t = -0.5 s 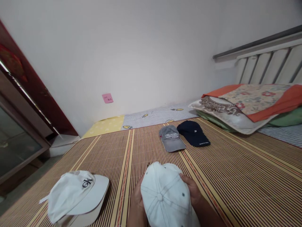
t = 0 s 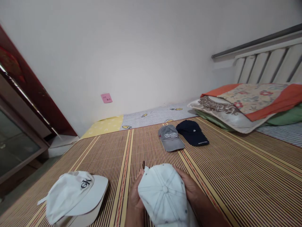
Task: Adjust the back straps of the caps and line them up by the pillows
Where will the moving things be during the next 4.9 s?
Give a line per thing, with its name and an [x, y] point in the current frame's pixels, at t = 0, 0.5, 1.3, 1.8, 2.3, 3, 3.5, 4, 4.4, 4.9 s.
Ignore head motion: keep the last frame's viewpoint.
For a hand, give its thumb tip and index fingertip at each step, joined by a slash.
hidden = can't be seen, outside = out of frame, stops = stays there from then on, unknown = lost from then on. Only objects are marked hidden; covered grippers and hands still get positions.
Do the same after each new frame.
pale blue cap with polo logo: [165, 195] [169, 191] [170, 190] [174, 189] [167, 189] [166, 191] [164, 195] [165, 195] [166, 196] [168, 201]
right hand: [172, 167]/[165, 164] [177, 164]/[173, 160] [176, 165]/[173, 162] unknown

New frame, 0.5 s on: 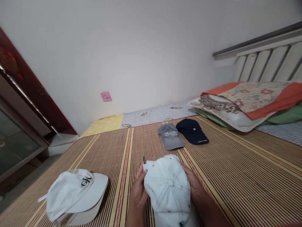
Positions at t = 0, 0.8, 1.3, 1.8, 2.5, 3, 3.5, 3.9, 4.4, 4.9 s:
pale blue cap with polo logo: [169, 189] [169, 188] [174, 187] [167, 188] [166, 189] [164, 193] [164, 193] [165, 194] [168, 199] [168, 200]
left hand: [147, 171]/[144, 163] [147, 167]/[152, 163] [155, 175]/[158, 169] [149, 170]/[158, 167] [144, 167]/[147, 164] [142, 166]/[143, 162] [145, 168]/[144, 169] [147, 167]/[149, 167] [147, 169]/[148, 170] [149, 169]/[149, 170]

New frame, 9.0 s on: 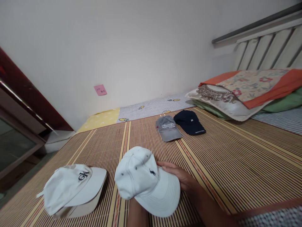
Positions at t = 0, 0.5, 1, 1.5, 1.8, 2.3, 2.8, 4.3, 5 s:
pale blue cap with polo logo: [144, 180] [154, 182] [161, 166] [160, 175] [162, 179] [163, 180] [166, 180] [167, 181] [166, 175]

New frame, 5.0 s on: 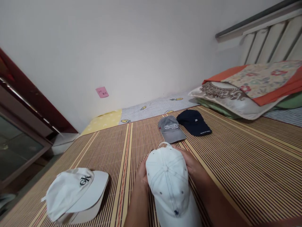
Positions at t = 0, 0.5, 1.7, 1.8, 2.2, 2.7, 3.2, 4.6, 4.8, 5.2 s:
pale blue cap with polo logo: [169, 181] [171, 185] [177, 191] [180, 191] [185, 191] [188, 194] [183, 195] [181, 198] stops
left hand: [154, 155]/[161, 153] [151, 157]/[158, 157] [153, 162]/[152, 160] [155, 162]/[155, 160] [158, 160]/[158, 159] [159, 163]/[160, 161] [156, 161]/[157, 158] [160, 161]/[162, 157] [156, 162]/[157, 161] [155, 162]/[157, 158]

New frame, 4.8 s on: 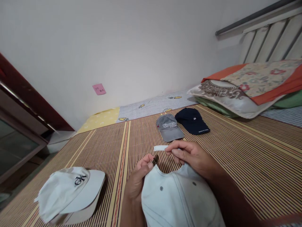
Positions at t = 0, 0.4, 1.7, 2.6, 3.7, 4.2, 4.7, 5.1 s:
right hand: [170, 151]/[166, 152] [172, 150]/[167, 150] [169, 159]/[167, 160] [170, 168]/[165, 163] [169, 162]/[165, 160] [165, 160]/[166, 162] [164, 164]/[165, 165] [163, 165]/[164, 165]

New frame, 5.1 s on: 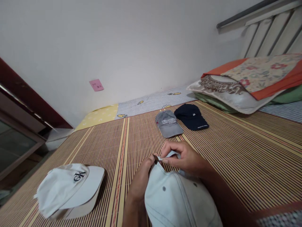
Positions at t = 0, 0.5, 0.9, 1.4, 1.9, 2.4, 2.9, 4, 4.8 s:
left hand: [156, 157]/[157, 160] [155, 153]/[159, 161] [155, 153]/[160, 158] [162, 157]/[168, 159] [158, 156]/[164, 156] [156, 157]/[158, 158] [158, 159]/[160, 160] [152, 156]/[155, 156] [155, 156]/[157, 157]
right hand: [162, 160]/[163, 161] [161, 162]/[163, 161] [161, 160]/[159, 155] [162, 161]/[162, 157] [163, 160]/[160, 151] [164, 156]/[161, 153] [164, 155]/[161, 154] [163, 155]/[159, 152] [164, 154]/[164, 153]

